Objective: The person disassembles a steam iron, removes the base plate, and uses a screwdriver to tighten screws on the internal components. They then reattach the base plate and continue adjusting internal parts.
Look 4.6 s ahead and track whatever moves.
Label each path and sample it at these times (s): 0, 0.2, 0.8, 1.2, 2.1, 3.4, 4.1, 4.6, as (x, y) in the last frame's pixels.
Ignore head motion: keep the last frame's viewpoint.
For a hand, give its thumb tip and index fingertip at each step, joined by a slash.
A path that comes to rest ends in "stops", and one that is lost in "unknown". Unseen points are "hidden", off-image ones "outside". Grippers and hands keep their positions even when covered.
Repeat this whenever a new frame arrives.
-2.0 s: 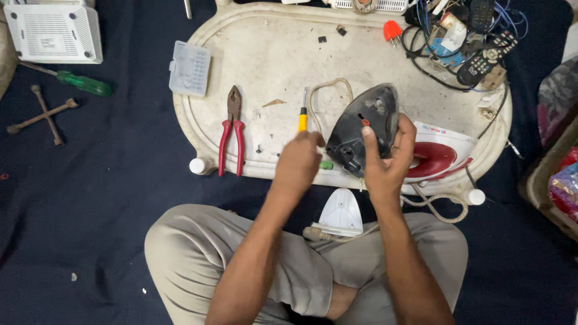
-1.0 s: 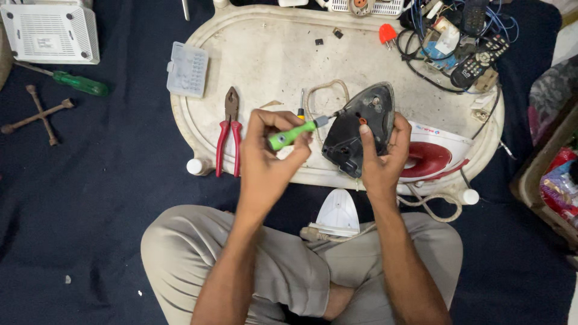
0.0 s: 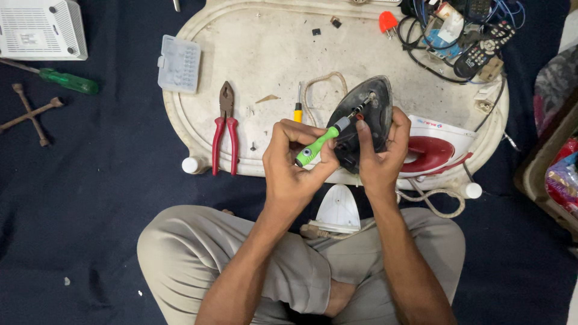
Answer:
left hand: (332, 143)/(309, 138) (331, 143)/(309, 137) (343, 148)/(323, 133) (343, 145)/(322, 126) (339, 143)/(328, 123) (337, 141)/(318, 141) (337, 139)/(325, 135) (335, 144)/(323, 140)

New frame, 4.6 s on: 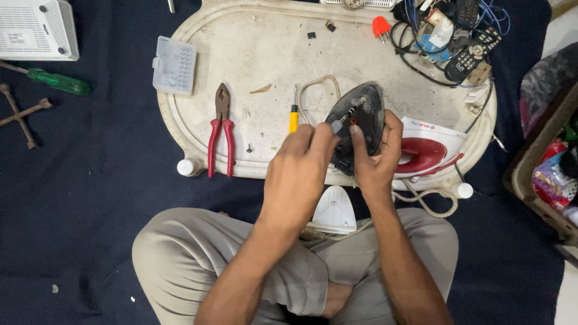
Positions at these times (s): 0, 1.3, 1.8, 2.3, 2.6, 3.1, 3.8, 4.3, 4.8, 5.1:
light green precision screwdriver: (332, 132) (333, 130) (328, 132) (326, 135) (332, 131) (329, 147) (335, 144) (343, 134) (336, 136) (325, 136)
left hand: (336, 146)/(324, 143) (330, 149)/(338, 127) (335, 138)/(321, 137) (341, 138)/(317, 140) (338, 145)/(329, 127) (339, 145)/(330, 126) (341, 149)/(336, 143) (345, 147)/(340, 125) (345, 142)/(326, 145) (330, 138)/(321, 144)

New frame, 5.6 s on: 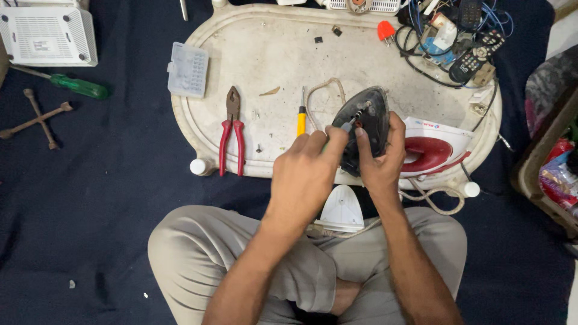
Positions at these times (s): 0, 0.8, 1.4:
light green precision screwdriver: (341, 133) (326, 135) (343, 146)
left hand: (335, 150)/(332, 138) (336, 137)/(324, 133) (352, 155)/(336, 156)

